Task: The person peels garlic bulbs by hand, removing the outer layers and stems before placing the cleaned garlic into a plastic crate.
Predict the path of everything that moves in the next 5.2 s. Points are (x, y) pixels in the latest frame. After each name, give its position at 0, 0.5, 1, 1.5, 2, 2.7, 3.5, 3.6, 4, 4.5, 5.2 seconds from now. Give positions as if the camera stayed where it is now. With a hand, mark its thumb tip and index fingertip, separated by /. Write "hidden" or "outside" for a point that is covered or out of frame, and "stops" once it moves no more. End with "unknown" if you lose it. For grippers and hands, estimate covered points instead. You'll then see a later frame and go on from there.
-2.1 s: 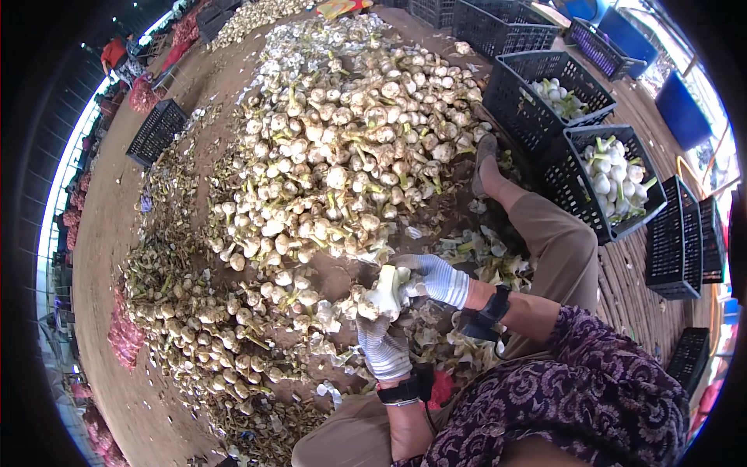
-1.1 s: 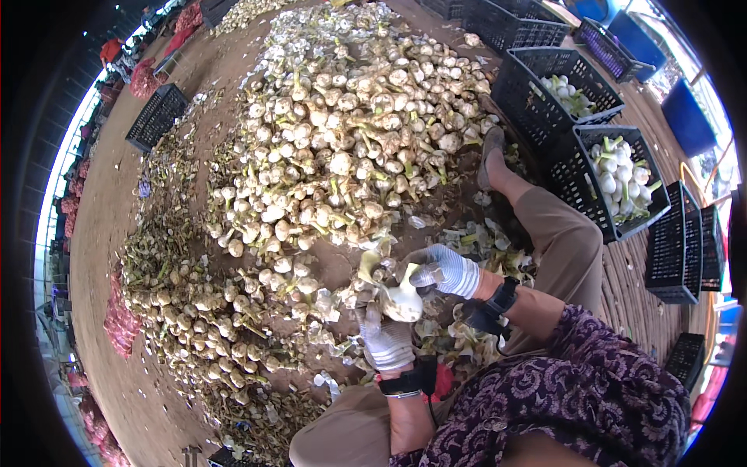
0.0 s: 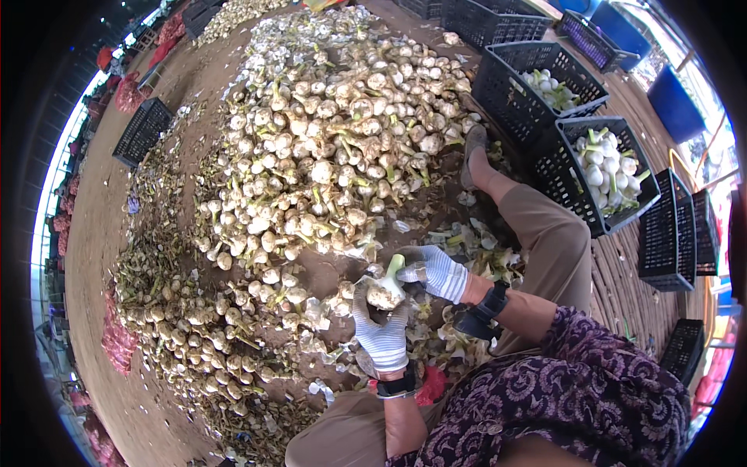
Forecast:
large garlic bulb with green stem: (385, 291) (384, 306) (399, 309) (409, 284) (441, 215) hidden hidden hidden hidden hidden hidden
garlic bulb with green stem: (347, 290) (347, 290) (347, 290) (347, 290) (347, 290) (340, 287) (388, 303) (391, 302) (389, 306) (384, 310) (403, 312)
left hand: (405, 301)/(368, 283) (355, 306)/(381, 290) (373, 302)/(402, 301) (364, 307)/(346, 296) (432, 319)/(427, 307) (421, 323)/(414, 314) (405, 313)/(366, 295) (408, 316)/(370, 294) (379, 314)/(364, 295) (357, 314)/(371, 304) (379, 309)/(359, 292)
right hand: (402, 272)/(390, 261) (399, 292)/(389, 277) (408, 275)/(384, 251) (416, 260)/(414, 269) (461, 203)/(457, 204) (358, 284)/(343, 273) (382, 289)/(385, 271) (387, 289)/(388, 271) (406, 292)/(394, 277) (404, 299)/(392, 291) (406, 292)/(399, 289)

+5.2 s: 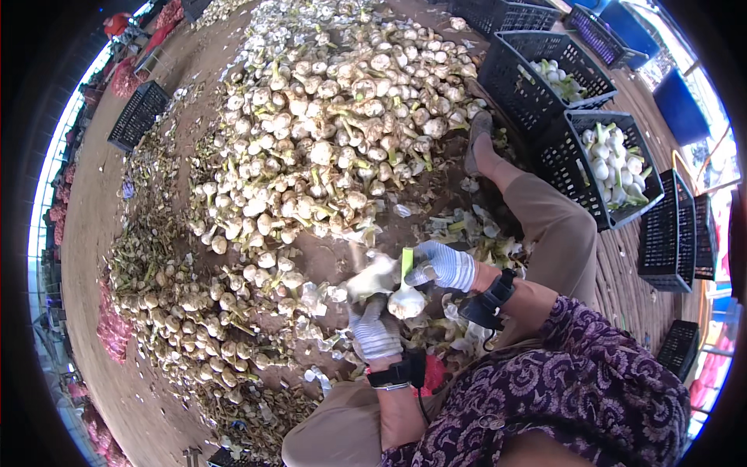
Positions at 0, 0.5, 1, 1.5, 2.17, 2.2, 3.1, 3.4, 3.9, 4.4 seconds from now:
garlic bulb with green stem: (406, 301) (400, 259) (412, 253) (421, 255) (429, 263) (428, 263) (430, 262) (427, 264) (440, 256) hidden
left hand: (379, 296)/(359, 279) (427, 310)/(424, 294) (417, 276)/(412, 275) (423, 276)/(410, 269) (405, 273)/(412, 263) (404, 273)/(412, 264) (409, 282)/(407, 269) (411, 272)/(413, 275) (420, 275)/(414, 282) (429, 303)/(418, 294)
right hand: (408, 280)/(400, 276) (410, 241)/(408, 241) (432, 237)/(423, 244) (439, 241)/(433, 249) (436, 240)/(435, 242) (435, 241)/(435, 242) (438, 239)/(437, 246) (433, 243)/(433, 247) (455, 234)/(447, 238) (429, 173)/(427, 162)

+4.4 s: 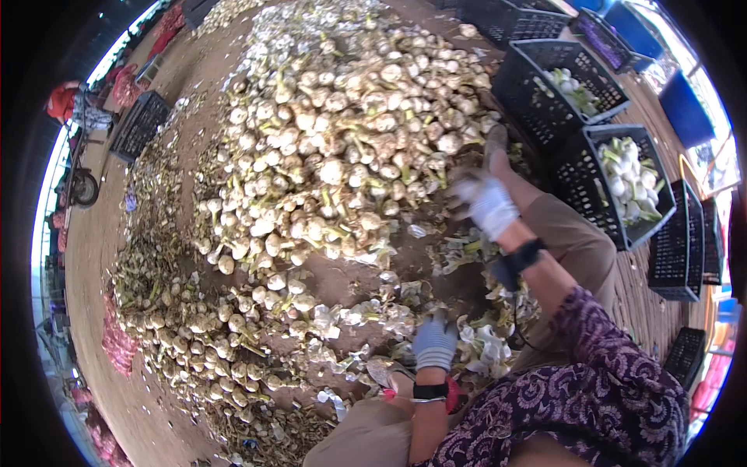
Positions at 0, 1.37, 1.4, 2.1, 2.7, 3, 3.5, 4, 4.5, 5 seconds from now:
garlic bulb with long stem: hidden (421, 311) (421, 311) (419, 316) (413, 321) (407, 312) (437, 290) (428, 288) (421, 295) (430, 280)
left hand: (453, 323)/(442, 313) (443, 314)/(404, 298) (443, 315)/(404, 299) (392, 316)/(415, 303) (387, 318)/(409, 310) (394, 312)/(408, 302) (405, 322)/(390, 310) (412, 301)/(409, 292) (406, 315)/(406, 310) (422, 316)/(423, 315)
right hand: (460, 188)/(457, 176) (425, 298)/(419, 278) (426, 298)/(419, 279) (434, 303)/(423, 274) (435, 307)/(416, 295) (453, 277)/(447, 272) (444, 270)/(449, 274) (439, 293)/(437, 280) (433, 307)/(431, 293) (454, 266)/(447, 261)

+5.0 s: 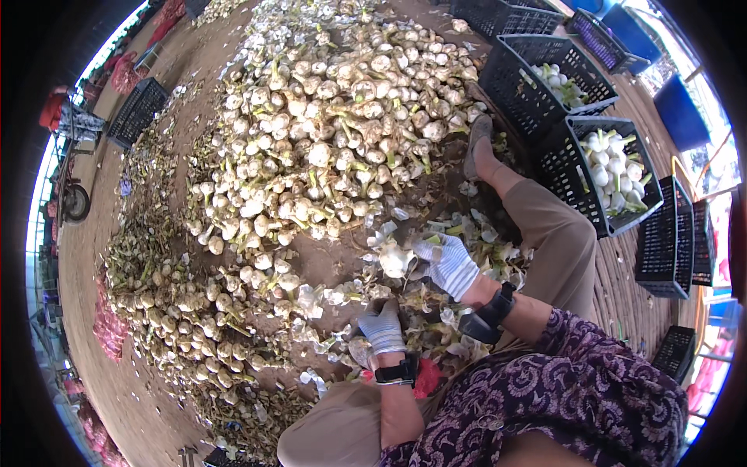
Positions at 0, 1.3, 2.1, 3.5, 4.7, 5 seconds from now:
garlic bulb with long stem: (394, 260) (402, 282) (374, 301) (418, 252) hidden hidden
brownish garlic bulb: hidden hidden (337, 232) (337, 232) (343, 248) (358, 273)
left hand: (393, 300)/(394, 299) (414, 289)/(387, 272) (354, 301)/(370, 290) (375, 316)/(364, 294) (386, 314)/(387, 306) (386, 308)/(355, 297)
right hand: (417, 246)/(411, 242) (410, 271)/(404, 262) (398, 307)/(385, 285) (430, 233)/(428, 238) (366, 244)/(363, 234) (385, 265)/(384, 258)

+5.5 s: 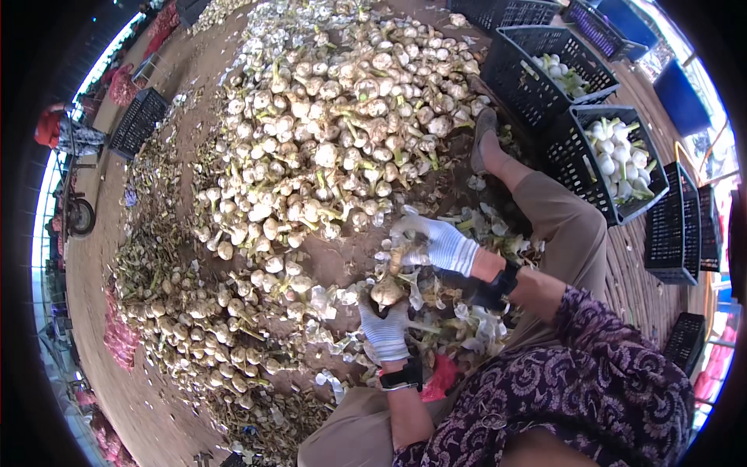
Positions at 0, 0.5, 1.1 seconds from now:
left hand: (404, 298)/(375, 282) (417, 296)/(379, 279) (419, 290)/(379, 274)
right hand: (407, 270)/(394, 245) (403, 270)/(393, 249) (425, 275)/(417, 271)

